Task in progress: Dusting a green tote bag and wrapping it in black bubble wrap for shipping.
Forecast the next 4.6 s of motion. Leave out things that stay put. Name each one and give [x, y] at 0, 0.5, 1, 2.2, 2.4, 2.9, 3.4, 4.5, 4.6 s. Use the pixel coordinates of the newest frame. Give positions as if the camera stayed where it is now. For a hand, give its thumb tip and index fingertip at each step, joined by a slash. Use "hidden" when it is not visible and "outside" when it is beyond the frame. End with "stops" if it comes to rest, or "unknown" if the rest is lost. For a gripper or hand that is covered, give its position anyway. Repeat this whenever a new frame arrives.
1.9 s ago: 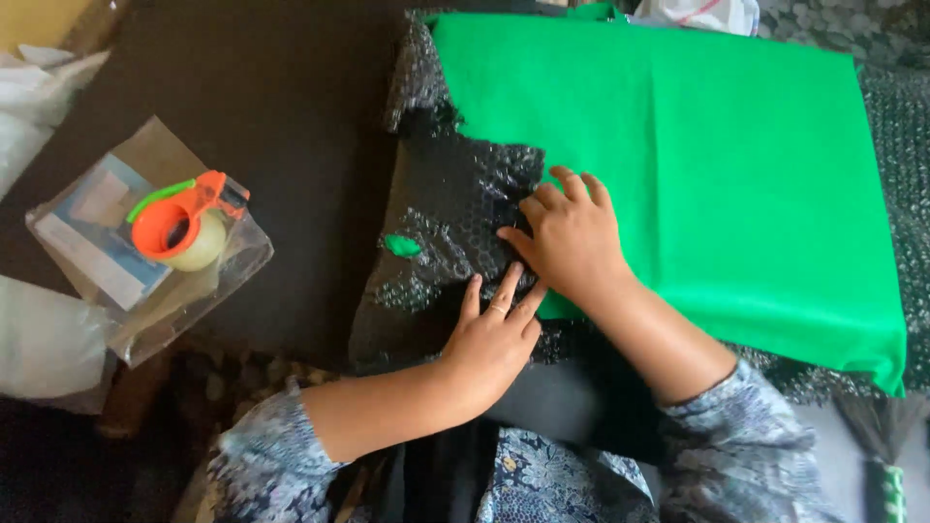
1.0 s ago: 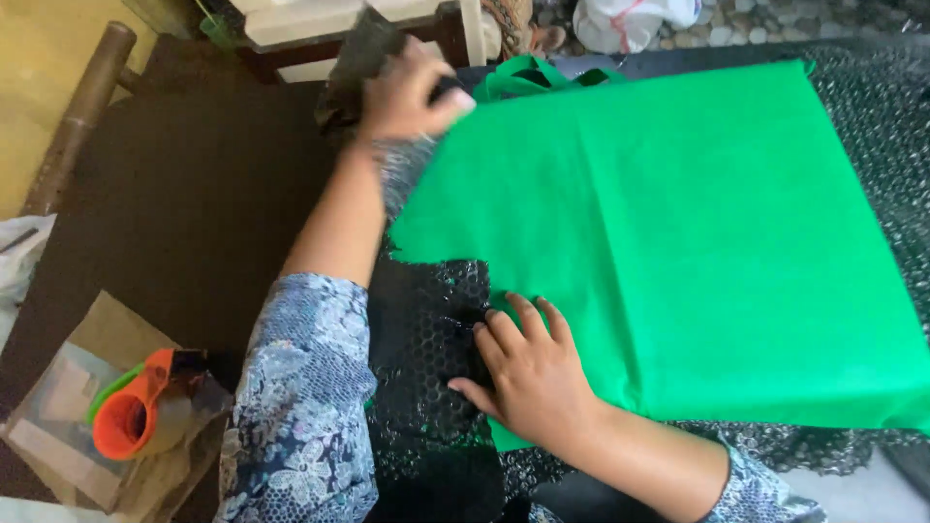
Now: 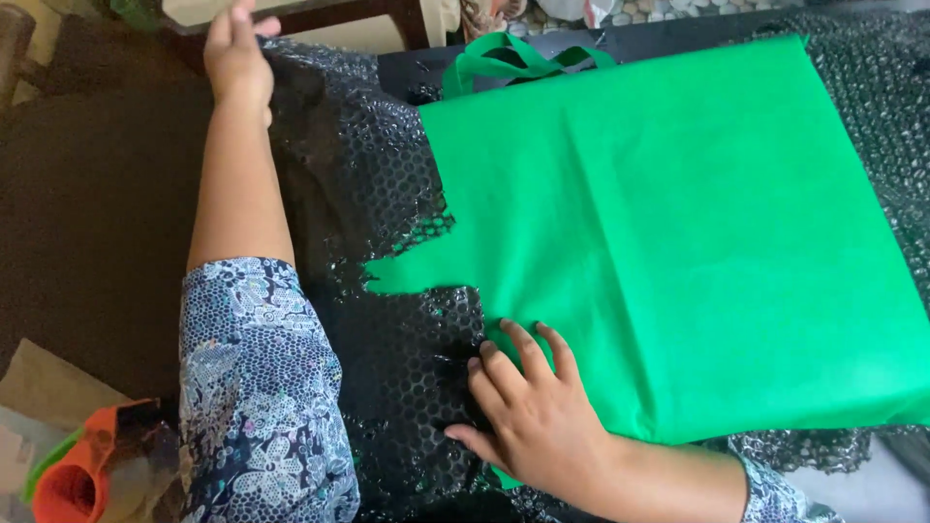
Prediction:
black bubble wrap sheet: [400, 312] [410, 335] [412, 368] outside outside [879, 119] [648, 338] [622, 347] [622, 346]
left hand: [231, 14]/[253, 3] [417, 368]/[385, 245] [438, 339]/[387, 253] [423, 312]/[378, 256] [421, 318]/[377, 261] [439, 310]/[391, 251] [449, 315]/[396, 267] [527, 345]/[448, 243] [527, 346]/[446, 242]
right hand: [443, 434]/[474, 368] [440, 455]/[471, 378] [721, 322]/[739, 279] outside outside [856, 288]/[823, 275] outside outside outside

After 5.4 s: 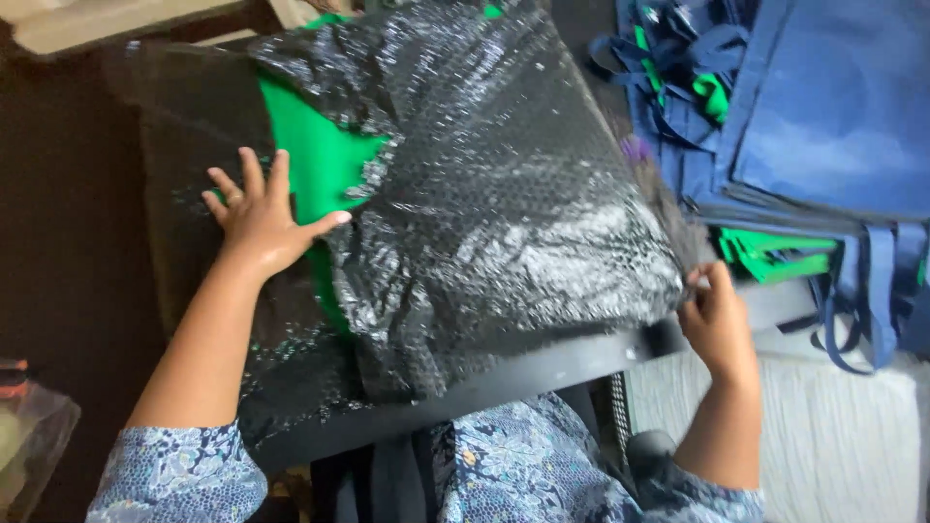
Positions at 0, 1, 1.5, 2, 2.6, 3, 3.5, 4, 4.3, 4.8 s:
black bubble wrap sheet: [429, 211] [407, 209] [400, 212] [400, 208] [396, 201] [393, 202] [422, 191] stops
left hand: [343, 216]/[279, 154] [271, 190]/[260, 166] [268, 191]/[250, 164] [266, 193]/[247, 164] [263, 192]/[245, 162] [267, 188]/[239, 149] [353, 74]/[353, 74] [345, 76]/[345, 78] [345, 82]/[345, 82] [342, 88]/[343, 87]
right hand: [692, 302]/[694, 281] [353, 71]/[338, 69] [355, 99]/[361, 51] [371, 36]/[384, 7] [367, 60]/[370, 11] [365, 60]/[350, 44] [364, 59]/[352, 35] [362, 61]/[346, 36] [353, 63]/[339, 39] [361, 90]/[343, 17]

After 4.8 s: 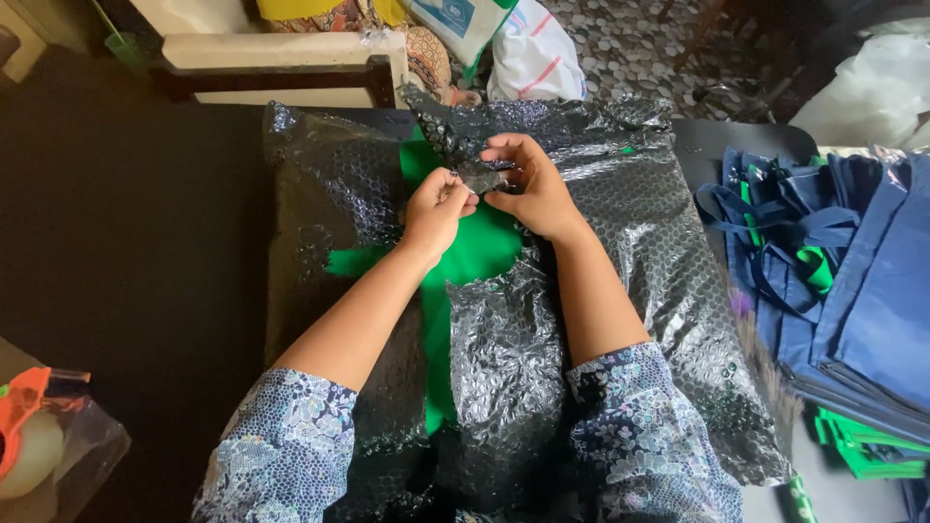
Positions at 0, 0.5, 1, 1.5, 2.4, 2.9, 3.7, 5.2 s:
black bubble wrap sheet: [509, 302] [512, 302] [514, 296] [513, 299] [510, 300] [513, 301] [513, 299] [505, 322]
left hand: [464, 189]/[464, 187] [462, 189]/[459, 189] [459, 179]/[459, 172] [474, 191]/[461, 179] [482, 196]/[474, 188] [468, 189]/[466, 191] [457, 178]/[455, 181] [417, 330]/[385, 243]
right hand: [488, 200]/[494, 138] [487, 200]/[487, 148] [498, 178]/[502, 144] [494, 180]/[501, 147] [483, 188]/[499, 144] [480, 195]/[487, 150] [480, 201]/[477, 151] [464, 156]/[465, 161]

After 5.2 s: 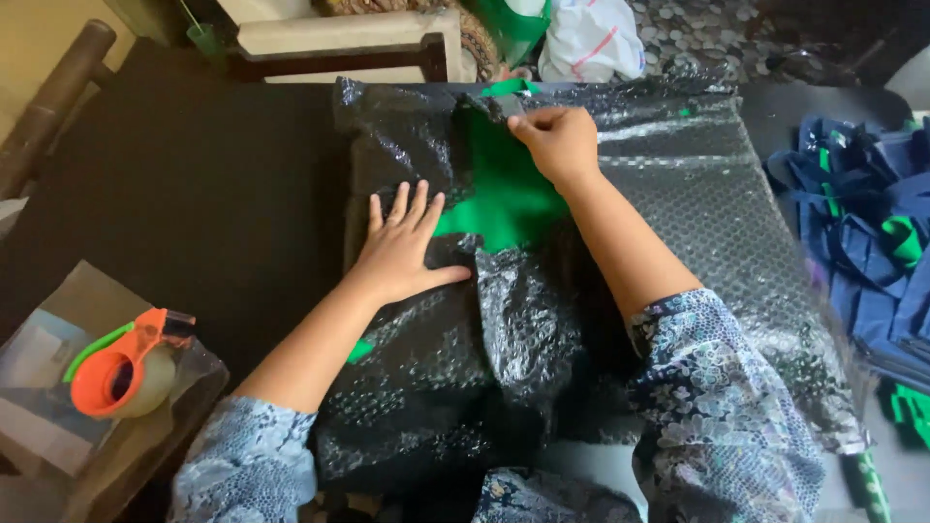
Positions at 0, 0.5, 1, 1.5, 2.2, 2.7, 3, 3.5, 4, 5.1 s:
black bubble wrap sheet: [552, 276] [557, 259] [556, 270] [556, 277] [564, 270] [563, 275] [561, 265] [565, 267] [565, 263] [555, 263]
left hand: [469, 279]/[440, 200] [470, 277]/[456, 201] [461, 275]/[440, 178] [469, 272]/[443, 202] [466, 317]/[449, 255] [468, 331]/[474, 260] [457, 311]/[463, 255] [453, 284]/[452, 222] [459, 296]/[467, 266] [468, 307]/[471, 275]
right hand: [515, 115]/[516, 121] [464, 180]/[462, 182] [436, 237]/[461, 179] [436, 206]/[470, 166] [536, 334]/[541, 271] [488, 318]/[481, 288] [476, 317]/[479, 288] [462, 340]/[492, 277] [469, 338]/[498, 276] [496, 167]/[491, 141]

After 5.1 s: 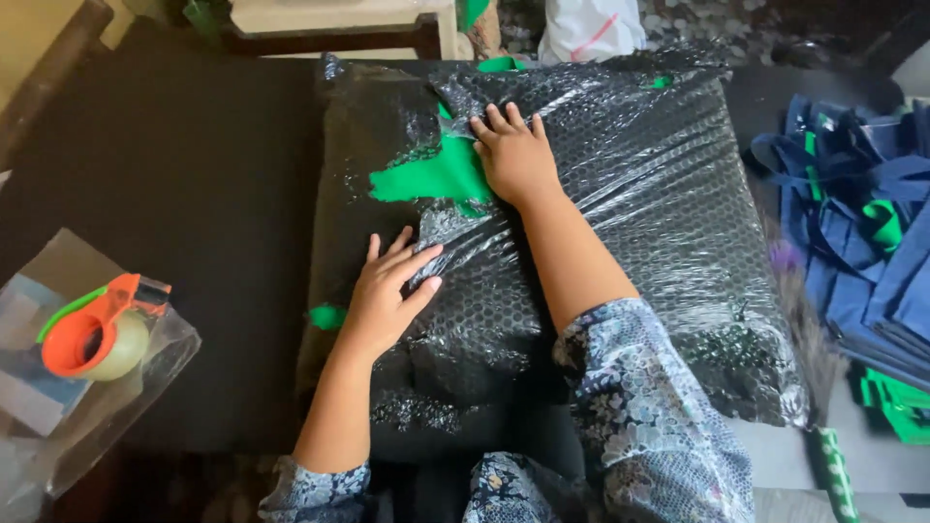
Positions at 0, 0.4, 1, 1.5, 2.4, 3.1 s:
black bubble wrap sheet: [530, 240] [523, 235] [608, 267] [822, 237] [623, 286] [594, 285]
left hand: [438, 279]/[442, 248] [435, 278]/[441, 246] [307, 288]/[295, 251] [287, 309]/[284, 277] [362, 304]/[361, 271] [476, 207]/[483, 190]
right hand: [476, 142]/[473, 117] [476, 136]/[471, 115] [625, 227]/[595, 170] outside [684, 333]/[639, 311] [562, 390]/[558, 341]

